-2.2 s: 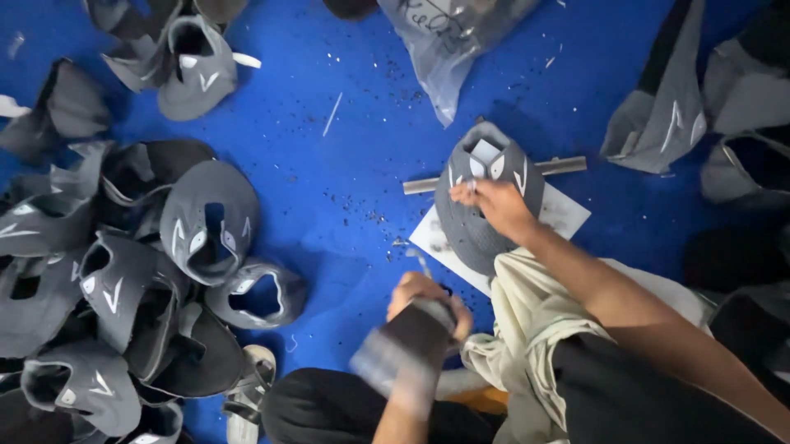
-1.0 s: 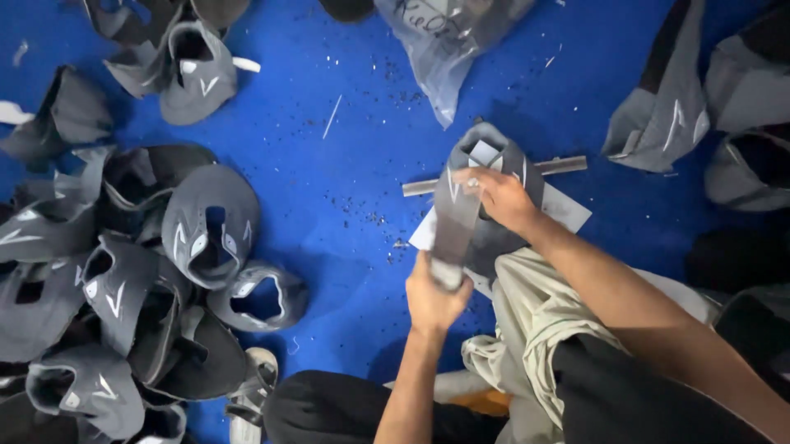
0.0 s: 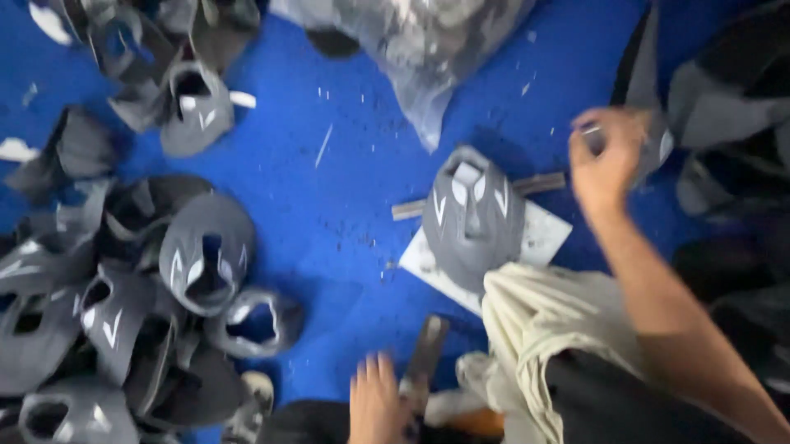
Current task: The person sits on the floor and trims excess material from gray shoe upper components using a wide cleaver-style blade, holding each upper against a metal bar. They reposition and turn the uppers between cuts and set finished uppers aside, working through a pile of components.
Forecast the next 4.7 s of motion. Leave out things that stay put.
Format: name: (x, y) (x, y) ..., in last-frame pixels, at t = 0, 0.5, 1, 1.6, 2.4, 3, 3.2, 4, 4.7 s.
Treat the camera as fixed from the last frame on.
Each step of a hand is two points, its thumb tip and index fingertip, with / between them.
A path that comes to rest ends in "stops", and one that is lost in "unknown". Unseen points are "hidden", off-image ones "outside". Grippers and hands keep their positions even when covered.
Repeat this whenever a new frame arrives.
flat metal blade with wrapped handle: (422, 364) (444, 347) (444, 347) (445, 329) (447, 308) (438, 290) (416, 277) (473, 248) (424, 236)
thin metal hole punch: (591, 131) (710, 143) (523, 110) (508, 159) (492, 208) (506, 188) (493, 205) (491, 191) (490, 179)
gray shoe upper: (473, 220) (393, 138) hidden hidden hidden hidden hidden hidden hidden
gray shoe upper: (642, 117) (637, 111) (477, 132) (476, 217) (486, 224) stops
left hand: (421, 388)/(385, 352) (394, 190)/(374, 184) (438, 157)/(443, 135) (483, 321)/(481, 275) (465, 383)/(432, 347) (462, 349)/(439, 337) (460, 342)/(429, 334) (480, 314)/(453, 293) (470, 291)/(432, 277)
right hand: (570, 143)/(581, 138) (678, 144)/(685, 144) (520, 133)/(494, 98) (536, 248)/(507, 221) (488, 214)/(482, 215) (497, 192)/(491, 196) (487, 205)/(481, 208) (493, 217)/(479, 210) (484, 173)/(480, 180)

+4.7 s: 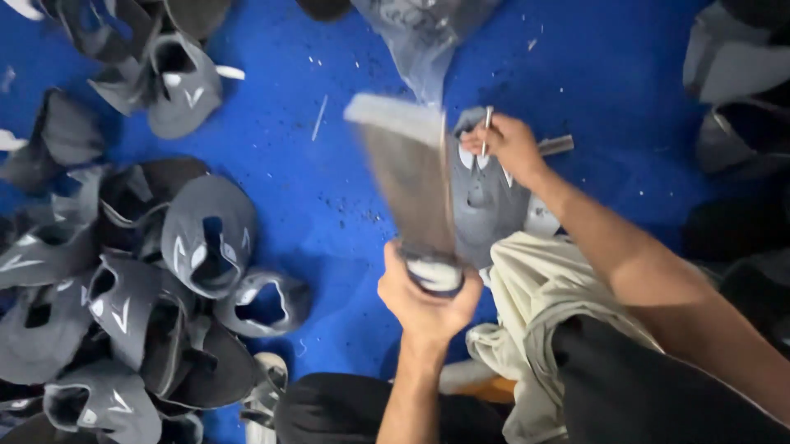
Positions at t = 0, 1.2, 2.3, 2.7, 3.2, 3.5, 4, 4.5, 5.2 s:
flat metal blade with wrapped handle: (413, 197) (396, 218) (378, 261) (378, 201) (445, 327) (455, 322) stops
thin metal hole punch: (486, 130) (465, 142) (464, 136) (469, 126) (586, 104) (530, 119) (529, 97) (527, 68) (507, 152)
gray shoe upper: (488, 191) (488, 191) (488, 191) (488, 191) (488, 191) (495, 155) hidden hidden hidden
gray shoe upper: (736, 62) (736, 62) (736, 62) (736, 62) (736, 62) (736, 62) (464, 193) (486, 106) (473, 185)
left hand: (465, 253)/(426, 240) (451, 276)/(418, 269) (445, 261)/(413, 258) (451, 259)/(416, 251) (433, 319)/(402, 306) (444, 149)/(415, 144) (409, 199)/(389, 173) (425, 132)/(428, 116) (470, 326)/(445, 280)
right hand: (480, 124)/(476, 132) (464, 146)/(457, 151) (458, 136)/(454, 140) (462, 123)/(457, 129) (577, 100)/(566, 94) (539, 126)/(532, 123) (550, 219)/(528, 205) (515, 88)/(498, 54) (501, 170)/(491, 162)

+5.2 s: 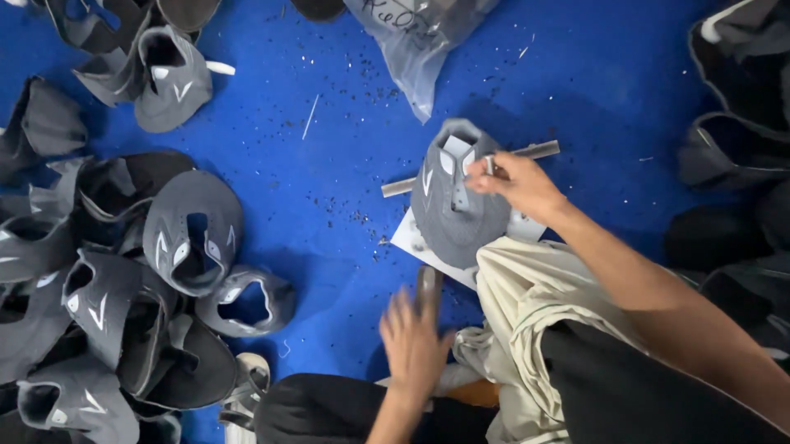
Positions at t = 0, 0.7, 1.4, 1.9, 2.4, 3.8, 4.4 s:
flat metal blade with wrapped handle: (427, 308) (392, 357) (373, 386) (313, 377) (385, 253) (422, 312) (431, 299)
thin metal hole punch: (490, 165) (468, 206) (465, 186) (469, 164) (469, 158) (491, 203) (487, 249)
left hand: (456, 337)/(431, 290) (447, 301)/(411, 287) (447, 306)/(412, 290) (434, 301)/(396, 291) (446, 281)/(417, 272) (438, 362)/(398, 340) (442, 346)/(404, 319)
right hand: (484, 182)/(475, 174) (471, 204)/(456, 200) (464, 189)/(452, 187) (465, 168)/(458, 170) (465, 160)/(459, 163) (490, 201)/(481, 207) (479, 244)/(474, 252)

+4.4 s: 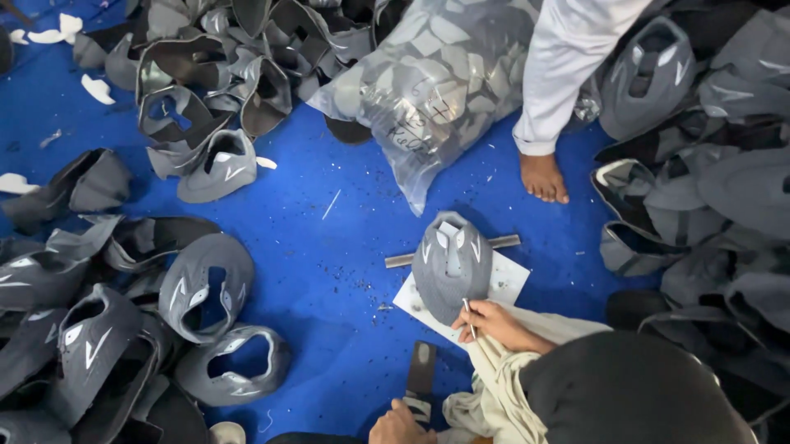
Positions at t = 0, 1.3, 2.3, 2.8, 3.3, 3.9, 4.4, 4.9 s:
flat metal blade with wrapped handle: (420, 385) (421, 401) (421, 400) (418, 398) (418, 396) (420, 402) (415, 425) (424, 416)
thin metal hole punch: (469, 318) (470, 334) (469, 333) (467, 332) (467, 331) (470, 333) (454, 293) (430, 291)
left hand: (432, 437)/(394, 409) outside/(397, 427) outside/(398, 425) outside/(397, 421) (438, 443)/(400, 425) outside/(397, 421) outside/(389, 441) outside/(402, 443)
right hand: (463, 313)/(459, 323) (463, 331)/(457, 339) (461, 329)/(458, 339) (460, 327)/(456, 337) (460, 326)/(456, 337) (465, 326)/(459, 338) (449, 297)/(444, 295) (427, 295)/(424, 295)

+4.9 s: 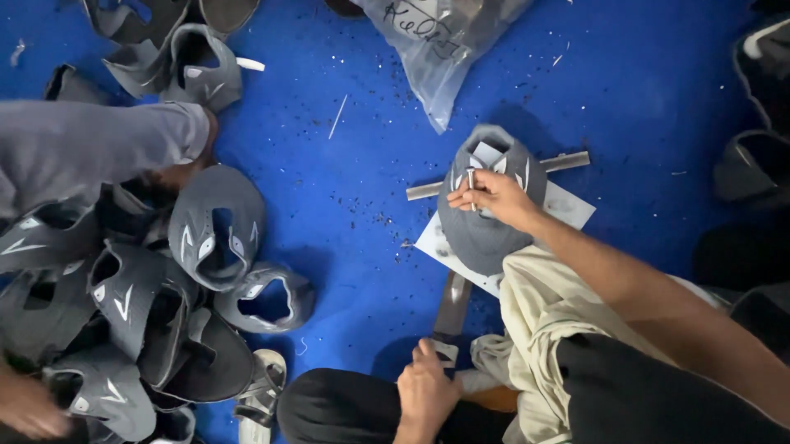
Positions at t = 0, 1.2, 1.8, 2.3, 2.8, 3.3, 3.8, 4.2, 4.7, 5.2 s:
flat metal blade with wrapped handle: (449, 321) (439, 267) (462, 249) (419, 344) (398, 372) (466, 218) (453, 284) (481, 319) stops
thin metal hole punch: (472, 189) (478, 173) (476, 177) (469, 179) (479, 153) (482, 135) (549, 116) (529, 152) (718, 192) (646, 186)
gray shoe upper: (490, 200) (490, 200) (490, 200) (490, 200) (490, 200) (490, 200) (490, 200) (488, 186) (105, 346) (105, 346)
gray shoe upper: (753, 168) (753, 168) (753, 168) (753, 168) (753, 168) (753, 168) (753, 168) (753, 168) (750, 188) (505, 205)
left hand: (460, 376)/(424, 344) (455, 335)/(428, 326) (462, 309)/(441, 296) (458, 293)/(428, 287) (461, 297)/(423, 283) (462, 287)/(434, 279) (450, 347)/(421, 329) (454, 197)/(422, 191) (420, 251)/(420, 246) (461, 189)/(451, 172)
right hand: (466, 193)/(463, 193) (469, 174)/(462, 180) (472, 174)/(465, 176) (467, 184)/(459, 182) (473, 156)/(469, 161) (477, 131)/(472, 139) (543, 127)/(533, 131) (520, 154)/(520, 142) (688, 196)/(697, 184) (516, 198)/(529, 156)

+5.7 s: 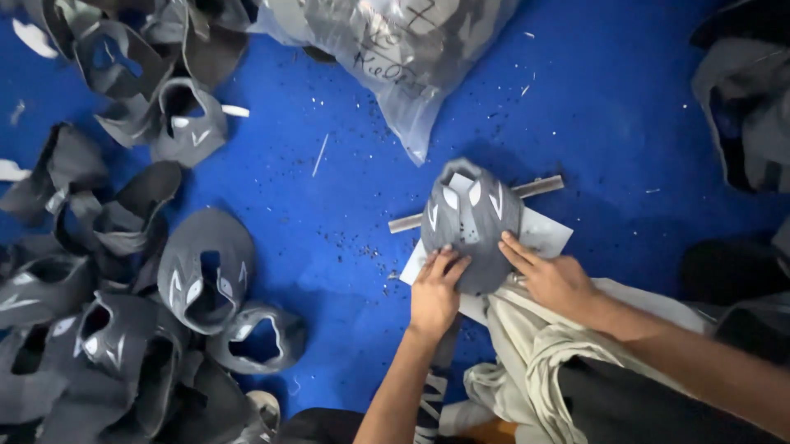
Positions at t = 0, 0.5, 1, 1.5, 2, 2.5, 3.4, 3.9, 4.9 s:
flat metal blade with wrapped handle: (438, 368) (438, 368) (411, 373) (440, 307) (288, 369) (405, 305) (423, 331) outside (373, 398)
thin metal hole punch: (555, 210) (497, 208) (472, 223) (475, 215) (478, 208) (479, 195) (471, 212) (474, 179) (451, 239)
gray shoe upper: (469, 226) (459, 245) stops
left hand: (451, 288)/(469, 260) (461, 356)/(448, 320) (450, 432)/(415, 391) (469, 349)/(445, 335) (442, 370)/(406, 359) (451, 342)/(426, 332) (459, 328)/(436, 319) (452, 334)/(412, 316) (443, 345)/(418, 343)
right hand: (527, 276)/(507, 251) (489, 223)/(488, 219) (468, 226)/(465, 230) (483, 243)/(471, 236) (472, 219)/(466, 223) (474, 196)/(468, 202) (472, 218)/(462, 217) (468, 187)/(464, 189) (453, 236)/(440, 234)

